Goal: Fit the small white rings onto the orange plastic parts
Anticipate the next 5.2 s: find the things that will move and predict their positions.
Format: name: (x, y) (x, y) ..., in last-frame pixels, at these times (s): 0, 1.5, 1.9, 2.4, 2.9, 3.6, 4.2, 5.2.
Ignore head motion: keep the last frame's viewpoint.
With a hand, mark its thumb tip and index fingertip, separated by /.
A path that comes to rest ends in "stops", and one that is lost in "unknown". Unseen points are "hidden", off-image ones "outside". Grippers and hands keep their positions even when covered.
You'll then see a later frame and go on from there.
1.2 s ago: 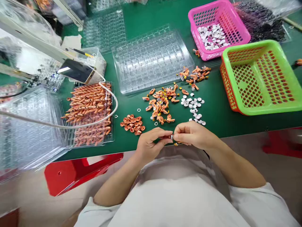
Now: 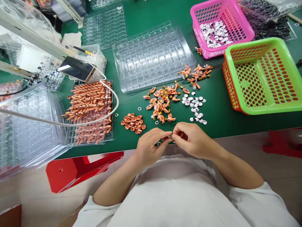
orange plastic toy part: (172, 138) (172, 142) (172, 142) (171, 140) (170, 140) (167, 137) (178, 133) (178, 133)
left hand: (171, 139)/(174, 135) (171, 143)/(172, 142) (172, 142)/(172, 140) (171, 142)/(172, 139) (170, 142)/(172, 138) (168, 142)/(169, 136) (177, 139)/(178, 136) (175, 138)/(178, 137)
right hand: (174, 136)/(176, 140) (172, 142)/(177, 145) (173, 141)/(177, 144) (172, 141)/(177, 144) (170, 140)/(174, 143) (168, 137)/(169, 141) (178, 131)/(176, 126) (177, 131)/(177, 128)

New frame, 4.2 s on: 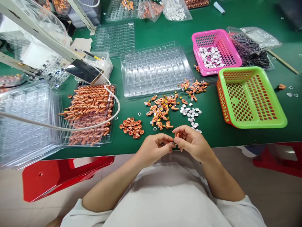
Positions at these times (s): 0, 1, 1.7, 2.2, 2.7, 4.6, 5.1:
left hand: (174, 146)/(175, 143) (172, 144)/(174, 144) (171, 142)/(175, 141) (167, 141)/(171, 140) (166, 138)/(172, 134) unknown
right hand: (175, 138)/(173, 134) (174, 138)/(174, 135) (180, 139)/(179, 139) (174, 142)/(173, 138) (180, 133)/(175, 135) unknown

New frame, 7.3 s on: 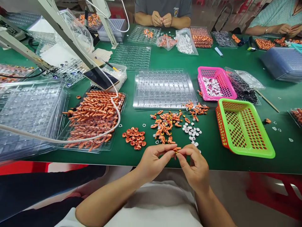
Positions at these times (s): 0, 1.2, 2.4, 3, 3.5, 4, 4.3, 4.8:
orange plastic toy part: (176, 151) (176, 153) (174, 156) (173, 156) (172, 148) (176, 148) stops
left hand: (174, 152)/(179, 147) (175, 155)/(181, 150) (172, 154)/(177, 151) (171, 154)/(176, 153) (172, 148)/(176, 146) (173, 149)/(177, 146) (174, 150)/(178, 147) (175, 148)/(178, 144)

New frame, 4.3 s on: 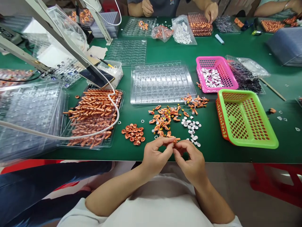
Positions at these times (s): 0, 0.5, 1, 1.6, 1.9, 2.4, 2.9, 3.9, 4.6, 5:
orange plastic toy part: (175, 142) (176, 141) (177, 142) (177, 141) (176, 147) (177, 153) (178, 153) (177, 152) (176, 149) (175, 149)
left hand: (172, 144)/(176, 141) (173, 142)/(176, 138) (174, 144)/(177, 140) (173, 147)/(182, 139) (175, 149)/(178, 149) (174, 155)/(180, 154) (174, 156)/(181, 155) (171, 154)/(180, 151) stops
right hand: (175, 150)/(174, 148) (175, 148)/(177, 146) (177, 149)/(177, 145) (179, 148)/(177, 142) (179, 152)/(176, 147) (180, 155)/(177, 151) (181, 155)/(178, 150) (179, 156)/(177, 150) (178, 153)/(175, 148) (178, 154)/(174, 148)

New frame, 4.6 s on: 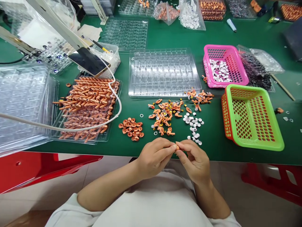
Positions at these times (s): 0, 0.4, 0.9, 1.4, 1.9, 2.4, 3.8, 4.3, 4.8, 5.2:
left hand: (172, 152)/(181, 149) (172, 153)/(181, 150) (170, 152)/(178, 151) (171, 153)/(179, 150) (172, 149)/(178, 147) (175, 145)/(175, 143) (173, 153)/(174, 151) (176, 153)/(177, 151) (177, 151)/(178, 150) (173, 151)/(176, 151)
right hand: (178, 152)/(176, 146) (178, 153)/(176, 148) (177, 152)/(173, 146) (177, 152)/(173, 148) (178, 149)/(174, 143) (176, 150)/(171, 141) (178, 154)/(178, 151) (179, 152)/(178, 149) (180, 151)/(180, 148) (179, 154)/(177, 148)

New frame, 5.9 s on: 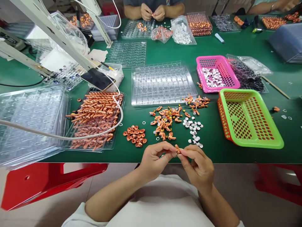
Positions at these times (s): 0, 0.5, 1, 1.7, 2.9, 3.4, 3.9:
left hand: (177, 153)/(177, 153) (177, 152)/(176, 150) (175, 152)/(174, 149) (174, 147)/(173, 145) (175, 146)/(172, 144) (174, 147)/(173, 146) (175, 149)/(174, 148)
right hand: (181, 156)/(180, 153) (181, 155)/(180, 151) (180, 154)/(177, 150) (179, 152)/(176, 146) (177, 152)/(175, 144) stops

